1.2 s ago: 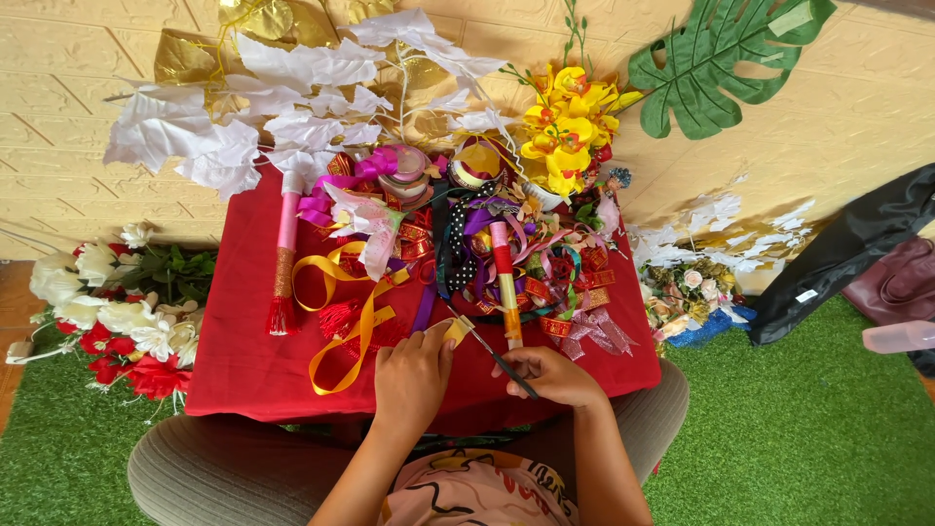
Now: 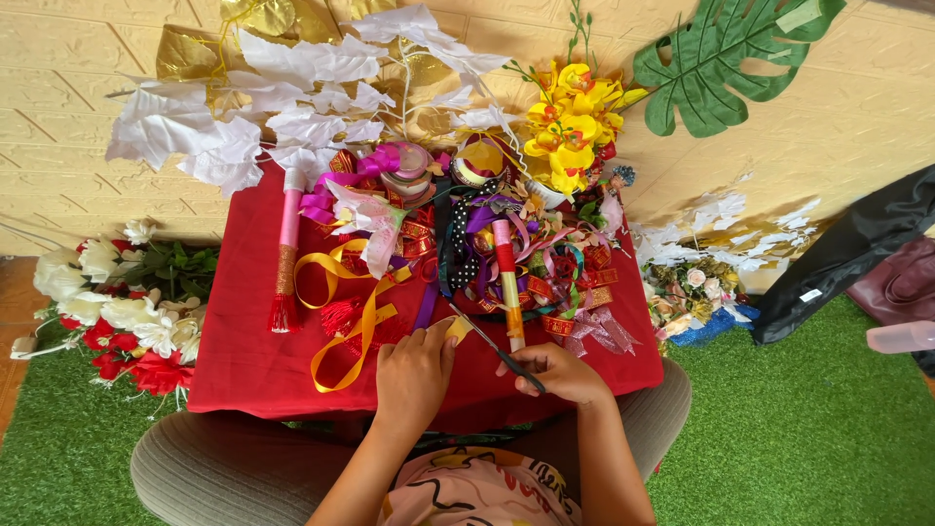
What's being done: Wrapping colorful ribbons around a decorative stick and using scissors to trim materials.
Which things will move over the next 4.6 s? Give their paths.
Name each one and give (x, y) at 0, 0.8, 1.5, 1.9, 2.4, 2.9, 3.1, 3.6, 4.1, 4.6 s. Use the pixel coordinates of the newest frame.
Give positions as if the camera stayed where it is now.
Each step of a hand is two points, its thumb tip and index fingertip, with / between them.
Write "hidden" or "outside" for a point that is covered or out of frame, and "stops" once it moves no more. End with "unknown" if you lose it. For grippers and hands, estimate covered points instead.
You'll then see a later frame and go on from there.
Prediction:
black-handled scissors: (501, 355) (568, 313) (559, 305) hidden hidden hidden hidden hidden (571, 321) (571, 321)
right hand: (508, 385)/(498, 373) (587, 341)/(588, 316) (561, 296)/(561, 289) (552, 287)/(553, 287) (555, 284)/(554, 288) (547, 282)/(547, 284) (549, 282)/(547, 286) (552, 277)/(549, 277) (589, 204)/(587, 202) (590, 190)/(590, 193)

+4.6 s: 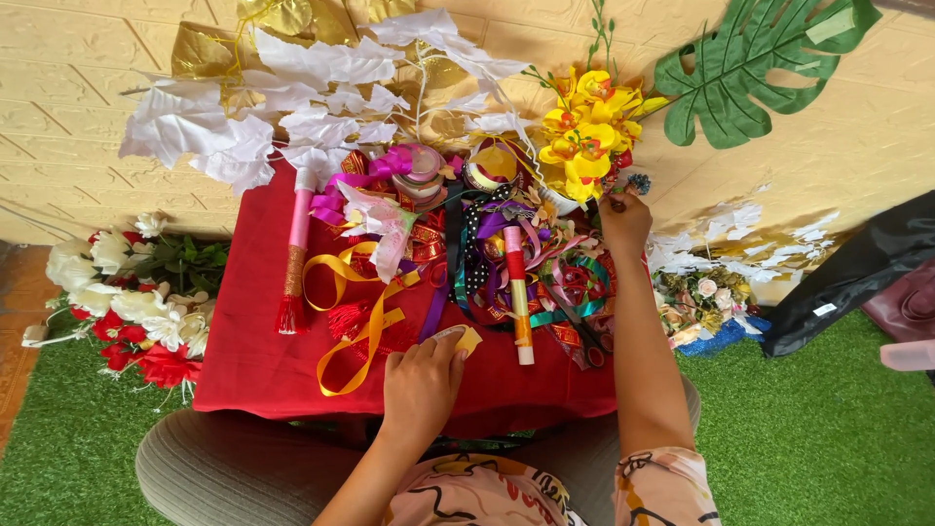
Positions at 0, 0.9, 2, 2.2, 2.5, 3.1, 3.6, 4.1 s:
roll of yellowish tape: (454, 340) (455, 340) (456, 340) (456, 340) (456, 340) (457, 340) (457, 340) (423, 313)
left hand: (462, 350)/(458, 330) (464, 350)/(459, 330) (465, 351)/(460, 331) (465, 351)/(460, 331) (465, 352)/(460, 332) (465, 352)/(460, 332) (466, 352)/(460, 333) (441, 332)/(438, 315)
right hand: (603, 197)/(604, 199) (606, 199)/(598, 197) (591, 198)/(594, 201) (594, 198)/(596, 200) (605, 204)/(606, 208) (597, 200)/(596, 206) (603, 196)/(604, 195) (549, 321)/(550, 329)

